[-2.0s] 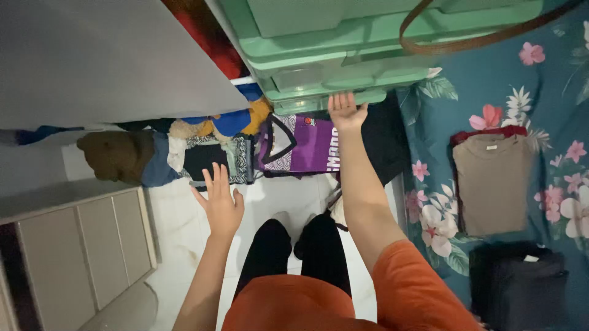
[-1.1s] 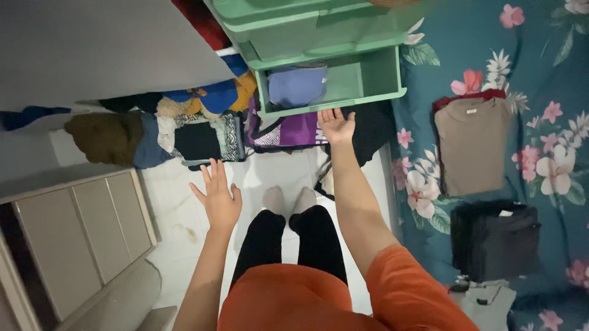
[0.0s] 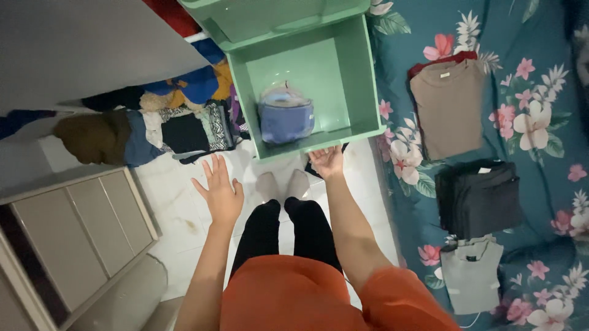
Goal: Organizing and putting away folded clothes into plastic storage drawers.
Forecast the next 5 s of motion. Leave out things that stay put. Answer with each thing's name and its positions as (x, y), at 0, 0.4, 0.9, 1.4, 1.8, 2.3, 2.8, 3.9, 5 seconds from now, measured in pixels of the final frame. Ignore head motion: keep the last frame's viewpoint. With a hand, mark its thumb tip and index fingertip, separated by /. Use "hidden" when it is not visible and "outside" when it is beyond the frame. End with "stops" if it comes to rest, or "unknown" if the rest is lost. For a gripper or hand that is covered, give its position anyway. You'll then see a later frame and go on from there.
blue-topped stack of small garments: (286, 116) (286, 116) (286, 116) (286, 116) (284, 129) (286, 133) (288, 133) (296, 130) (296, 130)
left hand: (234, 181)/(218, 156) (236, 181)/(221, 155) (235, 181)/(219, 155) (226, 172)/(209, 147) (222, 160)/(208, 138) (224, 153)/(210, 132) (224, 156)/(209, 135) (312, 148)/(318, 111) (378, 231)/(411, 212)
right hand: (337, 138)/(326, 136) (340, 148)/(329, 148) (341, 156)/(331, 155) (314, 124)/(315, 117) (275, 109)/(279, 101) (268, 118)/(270, 114) (272, 111)/(276, 106) (411, 163)/(446, 148) outside

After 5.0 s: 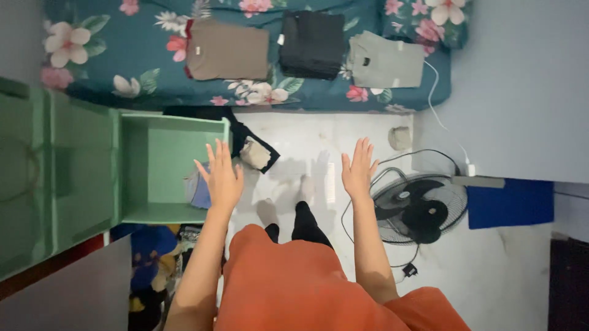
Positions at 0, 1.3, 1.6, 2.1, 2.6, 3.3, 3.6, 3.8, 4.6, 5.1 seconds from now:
folded dark gray pants: (312, 44) (312, 44) (312, 44) (312, 44) (312, 44) (311, 43) (314, 44) (315, 43) (314, 28) (300, 23)
left hand: (238, 167)/(224, 143) (315, 72)/(310, 44) (306, 45)/(301, 15) (291, 23)/outside (297, 19)/outside (297, 37)/(273, 39) (297, 41)/(282, 41) (297, 48)/(283, 45) (297, 35)/(289, 31) (285, 43)/(272, 36)
right hand: (344, 156)/(362, 140) (389, 87)/(401, 74) (381, 59)/(392, 45) (370, 21)/(379, 12) (357, 18)/(363, 6) (336, 49)/(342, 51) (336, 48)/(345, 50) (338, 44)/(344, 48) (343, 18)/(341, 23) (330, 3)/outside

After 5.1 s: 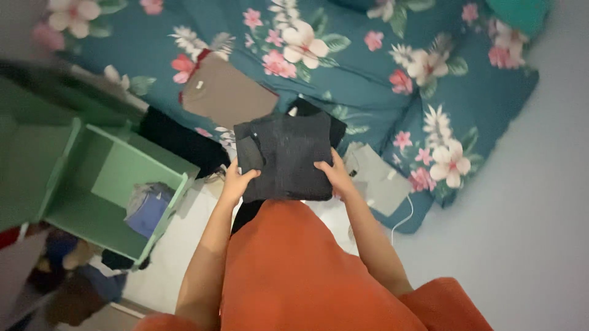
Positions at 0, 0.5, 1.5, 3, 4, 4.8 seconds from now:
folded dark gray pants: (284, 157) (222, 193) (147, 268) (113, 203) (122, 164) (119, 159)
left hand: (258, 173)/(252, 156) (201, 217)/(194, 206) (133, 299)/(123, 288) (104, 221)/(100, 221) (102, 179)/(91, 180) (113, 181)/(91, 181)
right hand: (317, 163)/(324, 145) (248, 190)/(249, 172) (163, 253)/(164, 234) (121, 196)/(119, 178) (126, 147)/(131, 139) (148, 149)/(141, 139)

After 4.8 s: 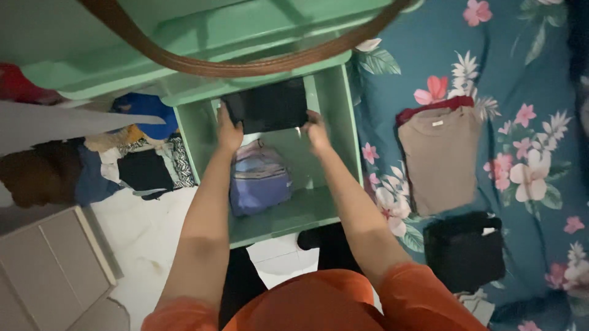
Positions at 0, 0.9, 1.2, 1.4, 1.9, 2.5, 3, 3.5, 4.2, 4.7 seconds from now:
folded dark gray pants: (267, 107) (275, 119) stops
folded black pants with white tag: (465, 251) (465, 251) (465, 251) (465, 251) (465, 251) (465, 251) (465, 251) (465, 251) (456, 254) (485, 274)
left hand: (240, 122)/(221, 102) (361, 251)/(369, 214) (437, 305)/(466, 272) (464, 330)/(505, 304) outside outside outside outside/(578, 322) (445, 245)/(437, 219) (486, 273)/(481, 254)
right hand: (306, 127)/(307, 110) (443, 262)/(492, 237) (503, 326)/(566, 324) outside outside outside outside outside (455, 290)/(459, 293) (482, 305)/(484, 306)

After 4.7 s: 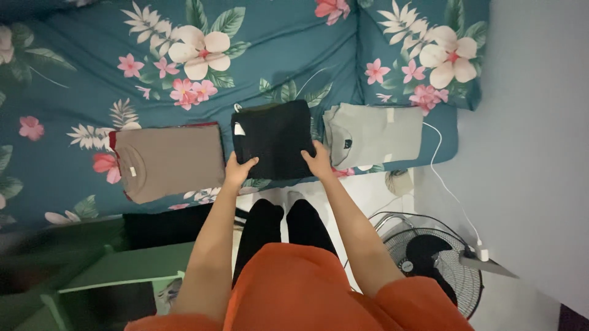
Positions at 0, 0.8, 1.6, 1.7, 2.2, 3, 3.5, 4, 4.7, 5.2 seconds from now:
folded black pants with white tag: (273, 141) (265, 211) (229, 311) outside outside outside outside outside (124, 303) (133, 291)
left hand: (256, 159)/(246, 151) (246, 242)/(231, 220) outside outside outside outside outside outside (130, 314)/(124, 314) (152, 297)/(139, 314)
right hand: (302, 151)/(309, 142) (308, 211)/(310, 192) (266, 283)/(261, 271) (254, 300)/(246, 288) outside outside outside (136, 307)/(129, 299) (110, 282)/(94, 276) (140, 266)/(122, 265)

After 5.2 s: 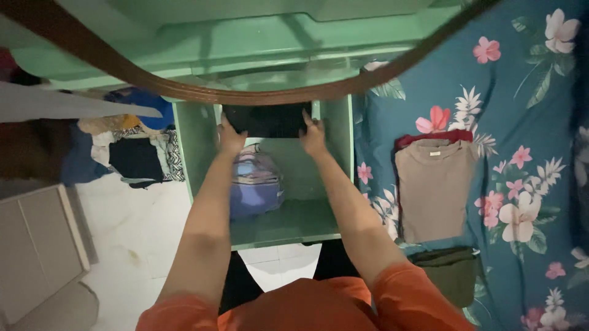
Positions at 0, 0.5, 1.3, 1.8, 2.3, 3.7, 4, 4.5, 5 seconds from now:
left hand: (246, 132)/(220, 112) (264, 160)/(250, 133) (325, 255)/(319, 219) (372, 302)/(390, 268) outside/(405, 324) outside outside outside/(488, 318) (424, 277)/(427, 255)
right hand: (301, 131)/(304, 109) (299, 147)/(306, 129) (366, 246)/(380, 223) (424, 303)/(443, 287) outside outside outside outside (434, 329)/(438, 330)

